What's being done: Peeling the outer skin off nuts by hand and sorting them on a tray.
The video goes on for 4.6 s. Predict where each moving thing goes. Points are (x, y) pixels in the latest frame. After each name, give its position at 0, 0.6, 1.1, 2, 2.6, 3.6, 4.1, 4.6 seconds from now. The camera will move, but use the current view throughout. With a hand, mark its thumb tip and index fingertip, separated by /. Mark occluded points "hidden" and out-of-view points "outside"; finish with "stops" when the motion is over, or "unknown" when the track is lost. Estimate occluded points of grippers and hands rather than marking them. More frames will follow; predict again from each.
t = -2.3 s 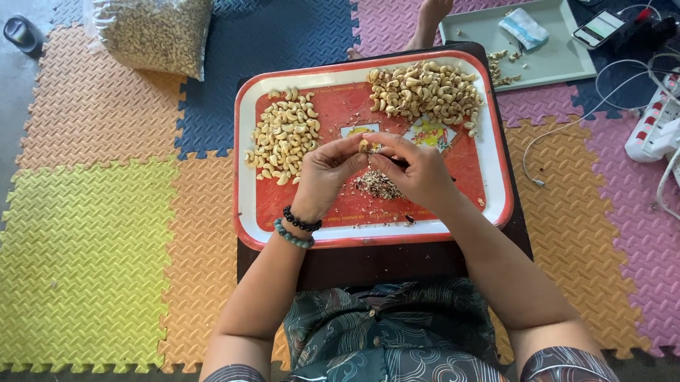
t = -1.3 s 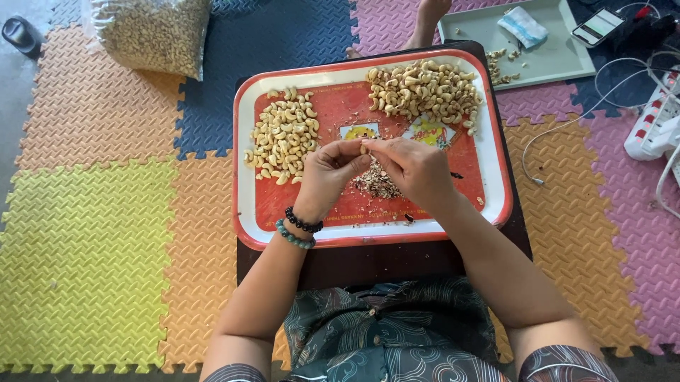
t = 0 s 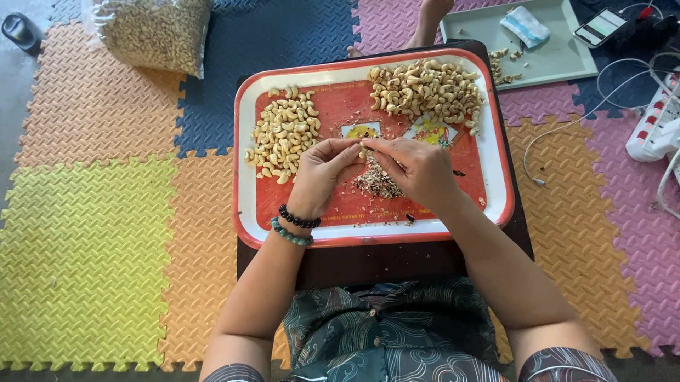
small dark-handled peeling knife: (409, 159) (419, 158) (428, 142) (424, 141) (405, 155) stops
cashew nut: hidden hidden hidden (368, 116) (363, 139) stops
left hand: (357, 147)/(357, 143) (350, 148)/(348, 145) (325, 120)/(324, 99) (366, 117)/(366, 106) (349, 140)/(354, 140) (360, 148)/(358, 143) stops
right hand: (376, 151)/(365, 141) (381, 146)/(374, 139) (400, 126)/(395, 118) (406, 129)/(398, 116) (381, 146)/(372, 133) (376, 146)/(369, 133) stops

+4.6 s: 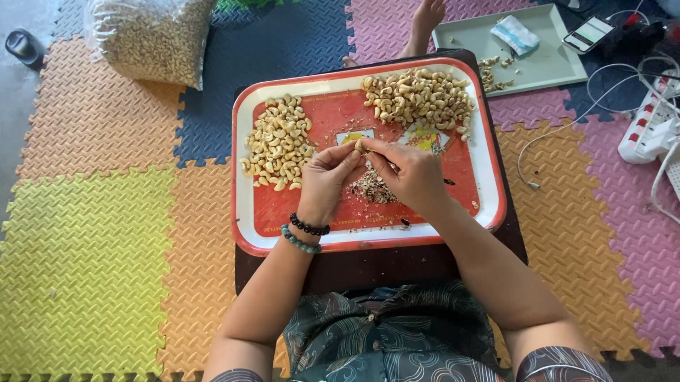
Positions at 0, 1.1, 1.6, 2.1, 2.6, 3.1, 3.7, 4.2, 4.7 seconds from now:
small dark-handled peeling knife: (398, 163) (400, 160) (399, 161) (398, 164) (410, 155) (398, 164) (399, 164) (404, 162) (408, 158)
right hand: (370, 152)/(362, 139) (374, 152)/(365, 137) (370, 153)/(363, 137) (373, 156)/(365, 146) (382, 145)/(375, 134) (370, 156)/(361, 144) (373, 155)/(365, 146) (377, 152)/(368, 141) (382, 145)/(375, 136)

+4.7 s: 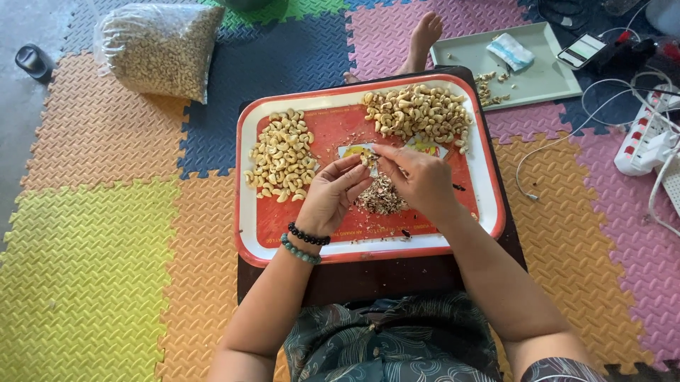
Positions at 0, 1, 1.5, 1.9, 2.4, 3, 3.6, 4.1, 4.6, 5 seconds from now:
right hand: (382, 157)/(375, 148) (371, 167)/(363, 155) (382, 159)/(374, 150) (374, 168)/(366, 158) stops

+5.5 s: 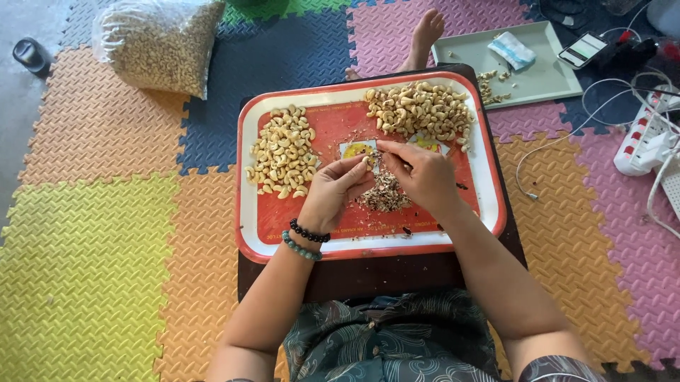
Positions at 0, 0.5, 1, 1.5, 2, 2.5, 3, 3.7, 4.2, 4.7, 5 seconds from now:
left hand: (361, 164)/(363, 157) (362, 164)/(359, 152) (361, 162)/(360, 151) (359, 161)/(361, 152) (347, 151)/(355, 146) (358, 156)/(365, 152) stops
right hand: (385, 154)/(378, 143) (379, 162)/(371, 150) (374, 166)/(366, 148) (375, 160)/(366, 148) (374, 167)/(364, 156) (376, 162)/(368, 148) (375, 165)/(366, 148) (374, 161)/(366, 152) (375, 163)/(368, 146) (377, 161)/(364, 149) (379, 158)/(369, 152)

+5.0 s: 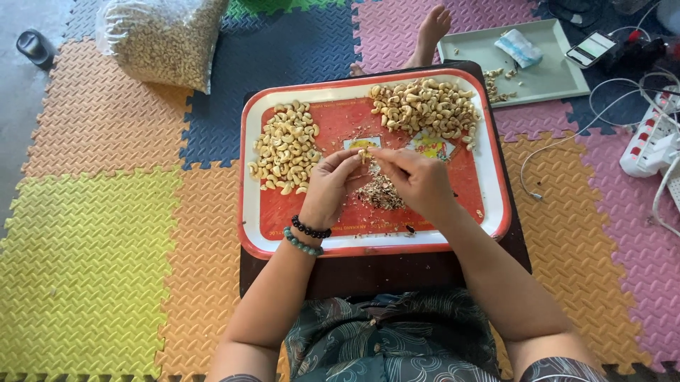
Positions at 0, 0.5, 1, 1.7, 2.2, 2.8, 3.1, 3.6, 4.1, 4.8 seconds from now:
small dark-handled peeling knife: (407, 172) (405, 170) (403, 171) (440, 150) (430, 158) (418, 159) (410, 164) (410, 165) (405, 169) (411, 172)
cashew nut: hidden hidden hidden hidden hidden (380, 138) (377, 150) (370, 153) stops
left hand: (358, 157)/(362, 149) (357, 157)/(359, 149) (358, 157)/(360, 149) (315, 146)/(310, 130) (384, 120)/(386, 116) (374, 146)/(374, 131) (372, 159)/(371, 142) (370, 162)/(369, 141) (367, 163)/(367, 141) (372, 164)/(370, 147)
right hand: (381, 157)/(371, 151) (376, 160)/(368, 150) (378, 161)/(370, 150) (416, 134)/(410, 123) (408, 140)/(402, 130) (396, 145)/(389, 129) (385, 154)/(379, 139) (386, 157)/(380, 148) (378, 164)/(374, 145) (378, 163)/(368, 155)

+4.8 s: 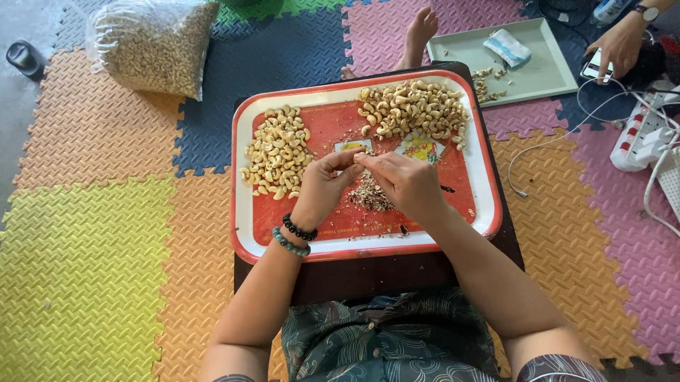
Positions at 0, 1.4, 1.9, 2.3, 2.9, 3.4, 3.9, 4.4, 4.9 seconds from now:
small dark-handled peeling knife: (402, 174) (414, 155) (414, 154) (420, 153) (428, 146) (397, 163) (395, 166) (399, 172) (400, 171)
cashew nut: (359, 160) hidden (362, 175) hidden hidden hidden hidden hidden hidden
cashew nut: hidden hidden hidden hidden (372, 121) (364, 149) (365, 154) stops
left hand: (363, 167)/(361, 149) (355, 179)/(372, 171) (360, 179)/(367, 170) (314, 152)/(320, 142) (369, 129)/(369, 128) (360, 153)/(356, 140) (358, 161)/(354, 145) (356, 164)/(356, 152) (351, 159)/(357, 150)
right hand: (368, 165)/(358, 158) (390, 145)/(383, 133) (391, 143)/(383, 132) (395, 141)/(389, 128) (410, 132)/(406, 117) (374, 157)/(369, 142) (369, 163)/(365, 144) stops

